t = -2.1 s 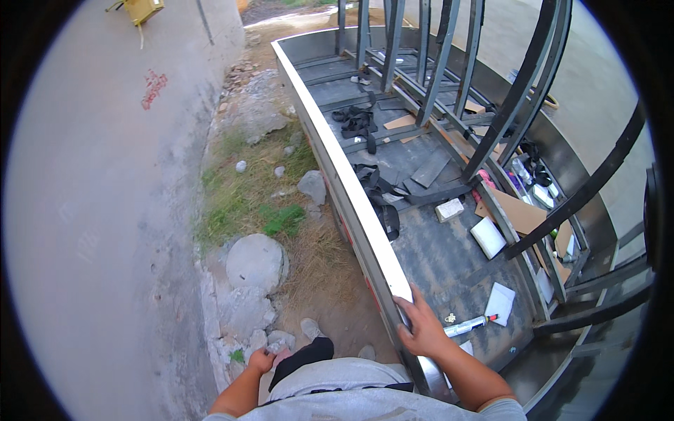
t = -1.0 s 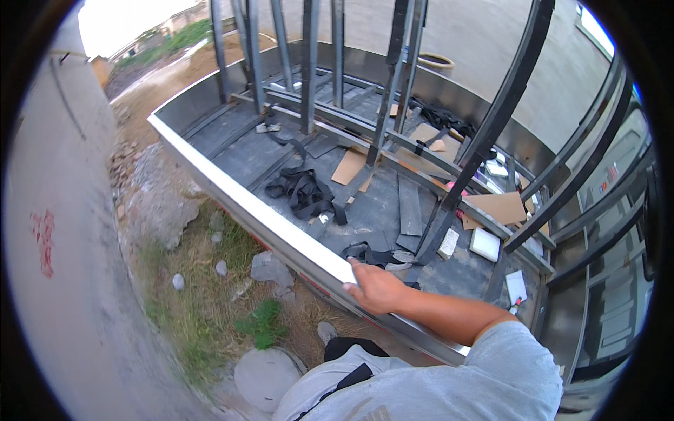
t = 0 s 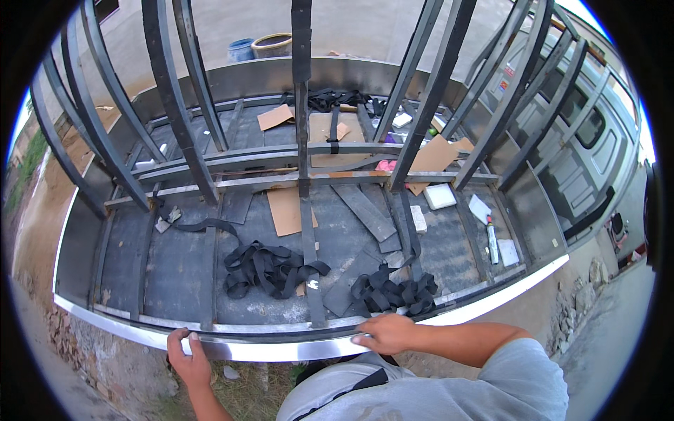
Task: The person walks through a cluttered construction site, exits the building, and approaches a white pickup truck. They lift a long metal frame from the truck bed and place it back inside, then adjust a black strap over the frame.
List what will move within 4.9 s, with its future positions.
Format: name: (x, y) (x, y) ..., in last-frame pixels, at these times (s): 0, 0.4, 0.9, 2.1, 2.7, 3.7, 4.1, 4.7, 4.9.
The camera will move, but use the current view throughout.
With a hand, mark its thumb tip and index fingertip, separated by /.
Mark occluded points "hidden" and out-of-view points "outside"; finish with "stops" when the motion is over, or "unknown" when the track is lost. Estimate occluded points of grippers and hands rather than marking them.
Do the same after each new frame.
left hand: (191, 339)/(185, 334) (193, 329)/(189, 334) (199, 333)/(194, 336) (199, 333)/(193, 337) (195, 331)/(192, 333) (192, 326)/(188, 333) (204, 333)/(200, 339) (216, 334)/(210, 338) (224, 334)/(218, 338)
right hand: (357, 342)/(364, 332) (383, 334)/(393, 325) (390, 336)/(398, 327) (390, 338)/(398, 328) (386, 337)/(396, 328) (388, 332)/(398, 327) (396, 329)/(402, 324) stops

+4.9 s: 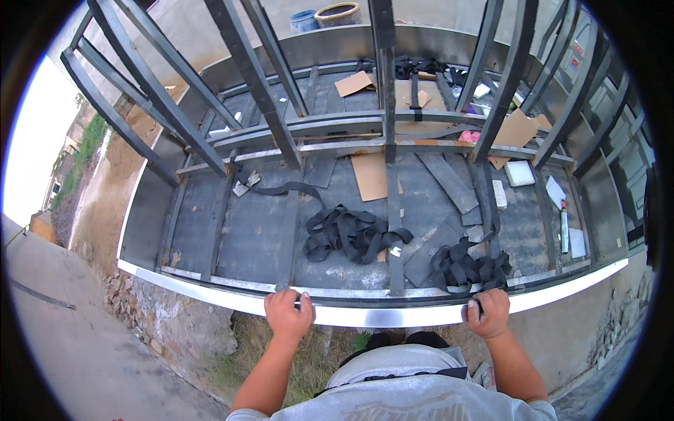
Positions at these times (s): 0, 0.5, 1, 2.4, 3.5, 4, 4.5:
left hand: (304, 296)/(297, 301) (326, 307)/(317, 298) (358, 319)/(333, 302) (284, 420)/outside (167, 369)/(172, 372) (156, 338)/(157, 341) (131, 255)/(131, 258)
right hand: (474, 304)/(479, 301) (465, 308)/(470, 303) (465, 312)/(470, 307) (256, 282)/(259, 259) (134, 246)/(141, 238) (128, 247)/(139, 231) (141, 221)/(147, 219)

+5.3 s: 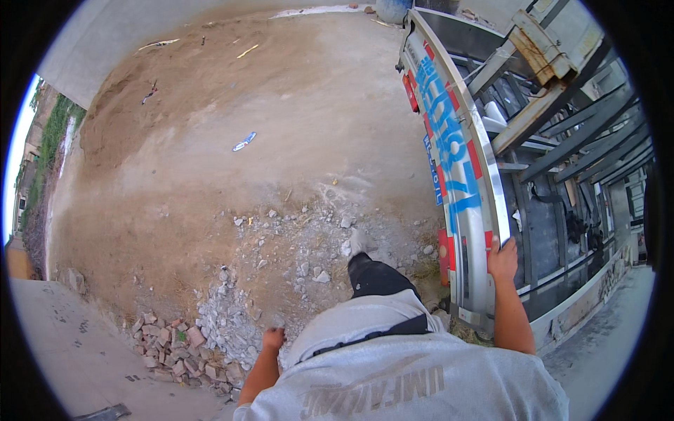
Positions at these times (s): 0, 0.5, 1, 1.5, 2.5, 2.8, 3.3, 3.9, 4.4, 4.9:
left hand: (284, 329)/(282, 331) (280, 196)/(279, 200) (297, 103)/(294, 106) (314, 55)/(313, 58) (366, 15)/(365, 18) (391, 30)/(391, 32) (432, 29)/(431, 30) (487, 45)/(486, 45) (492, 50)/(490, 50) (509, 54)/(506, 54)
right hand: (496, 238)/(513, 238) (487, 217)/(506, 215) (450, 193)/(469, 198) (421, 24)/(429, 24) (425, 17)/(431, 26) (450, 22)/(464, 33) (490, 37)/(503, 47) (505, 44)/(509, 49) (529, 56)/(536, 66) (544, 62)/(549, 72)

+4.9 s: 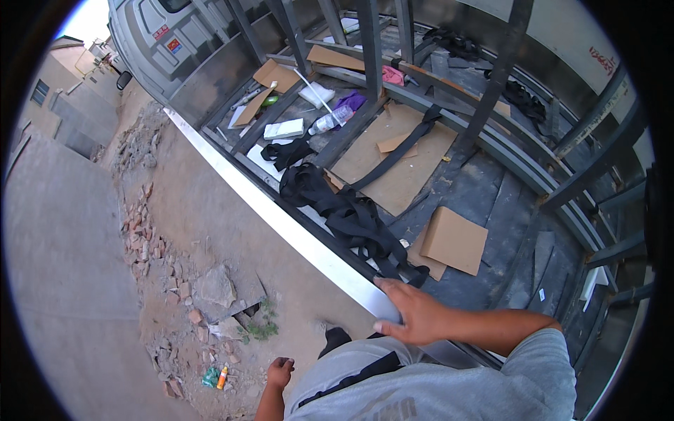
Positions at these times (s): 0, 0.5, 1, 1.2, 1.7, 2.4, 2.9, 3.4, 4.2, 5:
tangled black webbing strap: (345, 216) (328, 197) (324, 195) (328, 192) (328, 185) (325, 197) (321, 202) stops
left hand: (291, 360)/(290, 362) (256, 343)/(255, 344) (240, 319)/(240, 320) (244, 310)/(243, 313) (201, 174)/(201, 175) (221, 134)/(216, 140) (221, 133)/(213, 139) stops
right hand: (381, 322)/(381, 279) (357, 232)/(375, 203) (348, 235)/(358, 207) (356, 229)/(356, 217) (358, 226)/(358, 219) (354, 237)/(353, 221) (348, 236)/(349, 222) (345, 236)/(345, 220) stops

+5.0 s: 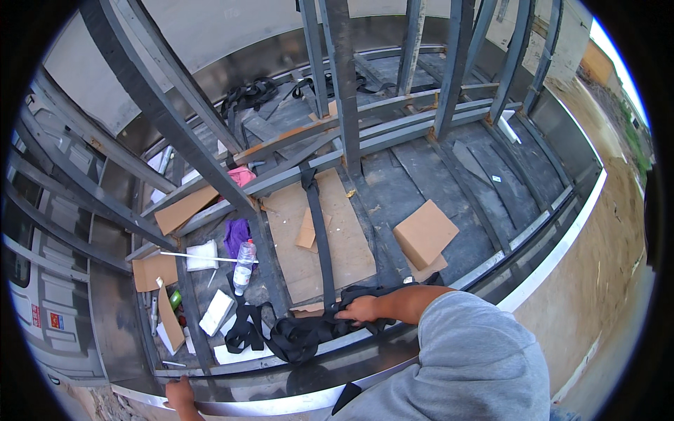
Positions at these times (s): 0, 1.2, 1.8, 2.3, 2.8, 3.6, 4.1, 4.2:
tangled black webbing strap: (311, 330) (304, 333) (313, 331) (318, 327) (320, 322) (311, 267) (277, 210) (291, 235)
left hand: (183, 376)/(181, 384) (183, 374)/(170, 376) (183, 377)/(180, 384) stops
right hand: (354, 324)/(336, 317) (352, 324)/(335, 317) (355, 324)/(337, 317) (361, 322)/(343, 313) (365, 316)/(347, 309) (327, 242)/(317, 229) (304, 222)/(297, 200) (319, 261)/(306, 242)

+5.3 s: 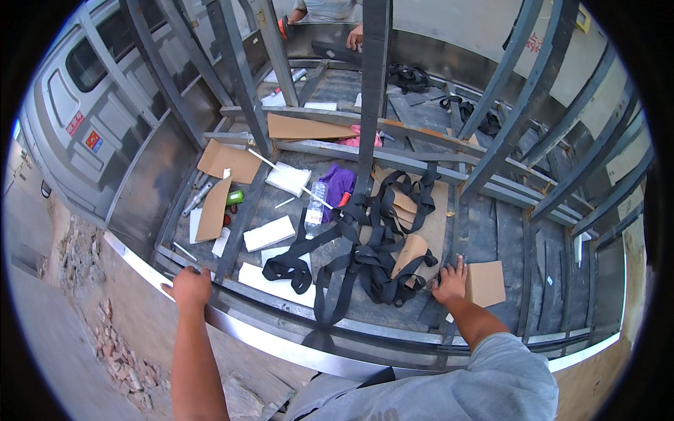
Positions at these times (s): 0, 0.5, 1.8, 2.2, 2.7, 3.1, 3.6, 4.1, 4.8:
left hand: (204, 269)/(197, 276) (203, 269)/(193, 275) (197, 268)/(189, 273) (193, 264)/(182, 268) (258, 301)/(247, 292) (356, 360)/(349, 347) (367, 345)/(350, 333) (480, 351)/(460, 341) (552, 344)/(539, 350)
right hand: (435, 283)/(444, 269) (435, 283)/(443, 272) (433, 284)/(438, 276) (433, 282)/(436, 275) (430, 282)/(435, 273) (440, 292)/(440, 280) (546, 350)/(547, 352) (557, 348)/(559, 349) (597, 346)/(601, 337)

